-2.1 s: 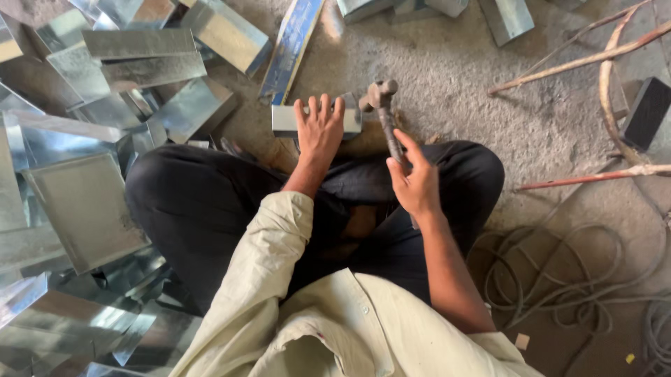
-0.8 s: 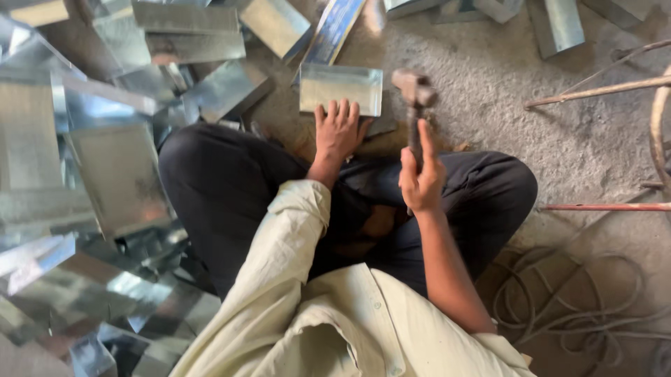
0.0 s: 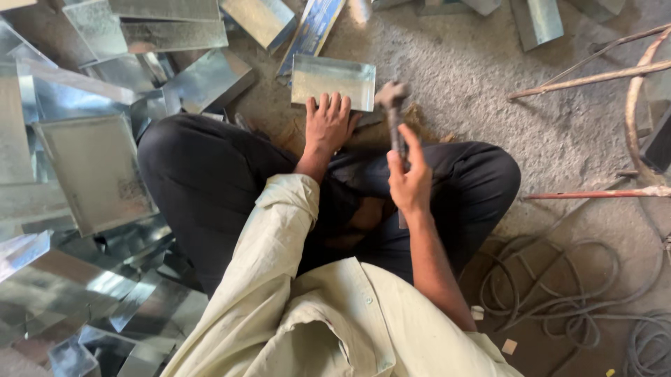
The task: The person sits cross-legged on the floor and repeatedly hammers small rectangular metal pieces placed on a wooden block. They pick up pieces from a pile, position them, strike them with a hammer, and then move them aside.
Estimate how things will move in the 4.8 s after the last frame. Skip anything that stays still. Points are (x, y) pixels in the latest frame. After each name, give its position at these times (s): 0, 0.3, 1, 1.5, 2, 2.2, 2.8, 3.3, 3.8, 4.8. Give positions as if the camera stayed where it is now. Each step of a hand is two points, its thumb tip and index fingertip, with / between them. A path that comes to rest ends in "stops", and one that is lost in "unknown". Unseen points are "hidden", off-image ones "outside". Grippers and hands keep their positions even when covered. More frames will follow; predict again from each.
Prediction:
ball-peen hammer: (394, 124) (507, 133) (404, 119) (398, 130) (408, 137) (416, 123) (392, 131) (389, 138) (383, 139) (395, 133)
small sheet-metal tray: (333, 84) (324, 99) (324, 103) (325, 105) (345, 110) (344, 112) (335, 106) outside hidden hidden
small sheet-metal tray: (164, 8) (164, 8) (164, 8) (164, 8) (164, 8) (164, 8) (164, 8) (164, 8) (178, 12) (340, 117)
left hand: (359, 114)/(343, 102) (358, 78)/(336, 97) (354, 79)/(333, 103) (356, 81)/(337, 103) (361, 109)/(355, 84) (325, 101)/(324, 79) (314, 100)/(310, 78) (396, 51)/outside (182, 33)/outside (350, 127)/(351, 109)
right hand: (392, 154)/(402, 129) (463, 177)/(503, 157) (405, 150)/(415, 129) (396, 156)/(406, 137) (393, 165)/(407, 144) (404, 156)/(423, 133) (384, 157)/(399, 137) (379, 164)/(394, 142) (370, 165)/(388, 147) (382, 149)/(398, 133)

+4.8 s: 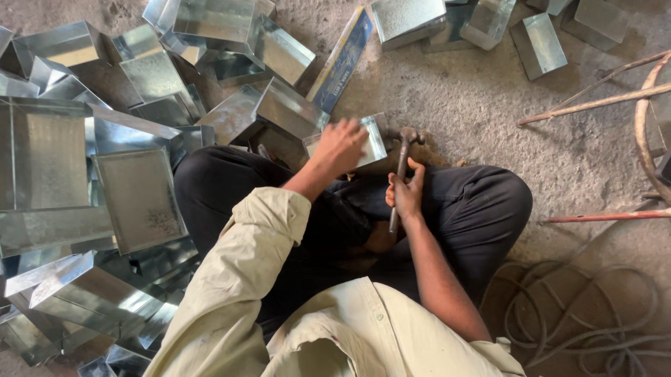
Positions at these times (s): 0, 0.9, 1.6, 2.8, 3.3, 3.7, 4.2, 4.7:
ball-peen hammer: (404, 159) (398, 141) (409, 135) (366, 117) (390, 112) (438, 126) (456, 149) (425, 147)
small sheet-metal tray: (348, 145) (341, 138) (342, 130) (358, 123) (364, 125) (343, 144) (345, 120) (345, 123)
left hand: (360, 155)/(361, 138) (351, 124)/(362, 106) (359, 127)/(361, 120) (363, 135)/(352, 114) (363, 138)/(356, 117) (357, 119)/(357, 106) (371, 148)/(363, 137) (372, 135)/(363, 131)
right hand: (392, 174)/(407, 160) (391, 171)/(406, 147) (403, 171)/(417, 144) (383, 154)/(386, 118) (392, 162)/(403, 126) (425, 171)/(445, 138) (440, 168)/(463, 141) (418, 166)/(437, 140)

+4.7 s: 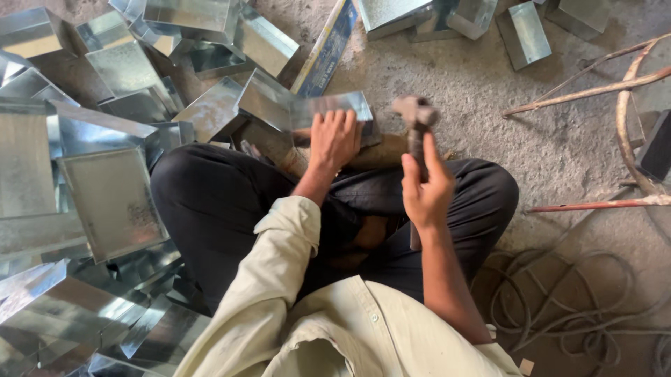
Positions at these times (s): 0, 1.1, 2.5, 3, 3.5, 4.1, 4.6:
ball-peen hammer: (416, 136) (406, 126) (402, 151) (394, 144) (388, 147) (400, 137) (406, 129)
small sheet-metal tray: (332, 113) (329, 122) (358, 107) (357, 95) (307, 114) (342, 144) (335, 131)
left hand: (360, 124)/(351, 120) (356, 99)/(343, 112) (331, 106)/(342, 103) (343, 100)/(340, 107) (352, 131)/(365, 112) (332, 126)/(353, 111) (342, 116)/(358, 102)
right hand: (409, 156)/(429, 128) (405, 146)/(418, 121) (403, 177)/(412, 151) (395, 172)/(400, 149) (382, 158)/(391, 139) (392, 157)/(403, 135) (399, 146)/(411, 123)

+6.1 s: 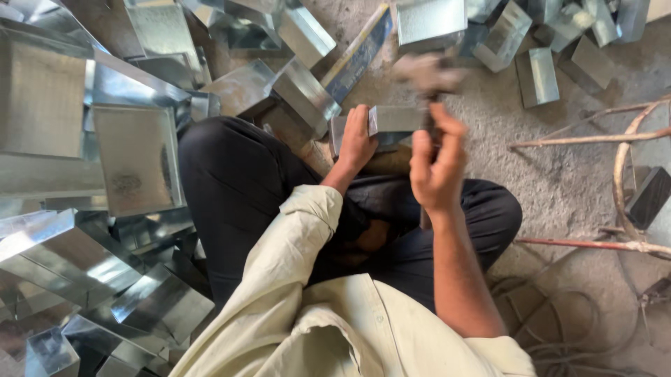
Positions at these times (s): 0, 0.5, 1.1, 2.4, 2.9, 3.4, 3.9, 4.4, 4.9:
ball-peen hammer: (428, 105) (394, 120) (438, 133) (420, 156) (477, 171) (446, 155) (417, 146) (415, 158) (409, 162)
small sheet-metal tray: (386, 120) (367, 120) (356, 123) (385, 122) (400, 128) (395, 131) (384, 129) (384, 129) (410, 114)
left hand: (372, 134)/(370, 112) (372, 129)/(371, 110) (367, 126)/(369, 115) (370, 141)/(368, 133) (386, 108)/(370, 120) (378, 114)/(362, 129) (375, 116)/(362, 128) (379, 118)/(364, 131) (387, 135)/(375, 133)
right hand: (420, 133)/(433, 109) (396, 140)/(400, 114) (429, 159)/(447, 135) (414, 165)/(425, 148) (448, 189)/(472, 178) (433, 171)/(443, 157) (415, 161)/(423, 152) (408, 174)/(420, 162) (401, 170)/(417, 153)

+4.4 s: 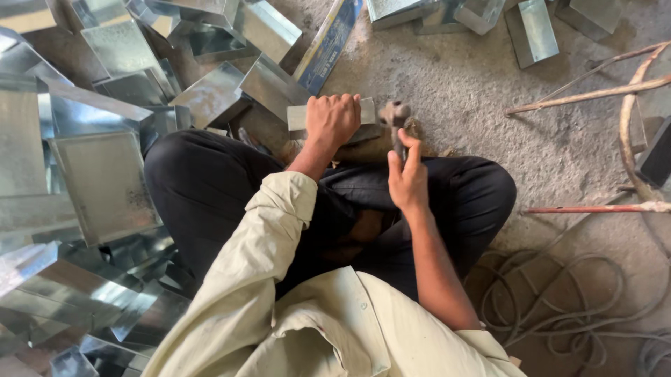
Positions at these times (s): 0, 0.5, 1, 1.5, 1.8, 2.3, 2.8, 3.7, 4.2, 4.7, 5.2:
ball-peen hammer: (397, 134) (398, 138) (398, 141) (390, 145) (387, 148) (393, 146) (397, 142) (381, 119) (408, 120) (411, 121) (418, 122)
small sheet-metal tray: (331, 114) (338, 99) (335, 97) (302, 18) outside stops
small sheet-metal tray: (272, 89) (272, 89) (272, 89) (272, 89) (287, 98) (284, 86) (343, 127) (336, 144) (334, 126) (340, 119) (341, 119)
left hand: (357, 98)/(345, 114) (369, 114)/(357, 113) (316, 104)/(305, 87) (300, 95)/(313, 76) (284, 104)/(280, 108) (277, 80)/(280, 80) (358, 133)/(356, 120) (332, 121)/(350, 104) (348, 107)/(363, 91) (354, 116)/(359, 101) (351, 119)/(354, 100)
right hand: (393, 153)/(403, 138) (390, 148)/(405, 127) (387, 153)/(401, 134) (381, 157)/(392, 137) (379, 157)/(391, 137) (383, 155)/(395, 137) (387, 147)/(401, 134) (379, 133)/(386, 113) (403, 135)/(415, 112) (402, 141)/(415, 114) (404, 144)/(421, 117)

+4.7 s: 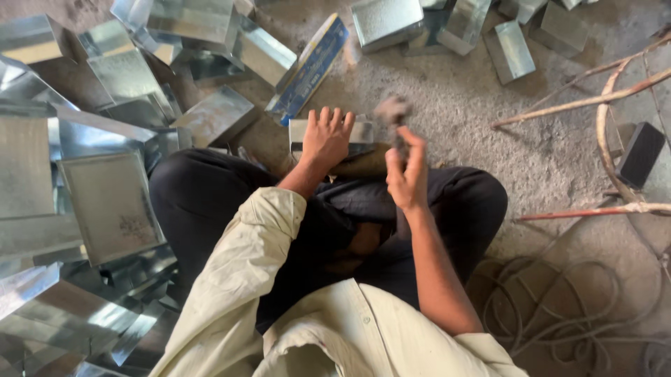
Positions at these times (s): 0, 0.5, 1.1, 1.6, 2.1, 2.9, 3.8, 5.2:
ball-peen hammer: (397, 134) (405, 135) (360, 128) (387, 117) (398, 135) (415, 137) (417, 137) (397, 173)
small sheet-metal tray: (331, 134) (333, 135) (348, 135) (359, 127) (327, 130) (316, 126) (325, 132) (360, 116)
left hand: (344, 132)/(348, 118) (341, 135)/(344, 117) (344, 146)/(342, 124) (343, 138)/(342, 122) (344, 125)/(344, 114) (356, 152)/(340, 141) (352, 111)/(340, 125) (341, 109)/(343, 126)
right hand: (390, 152)/(401, 127) (393, 154)/(407, 129) (367, 153)/(372, 121) (385, 151)/(395, 115) (387, 147)/(402, 123) (401, 160)/(423, 135) (401, 167)/(421, 145) (397, 194)/(406, 171)

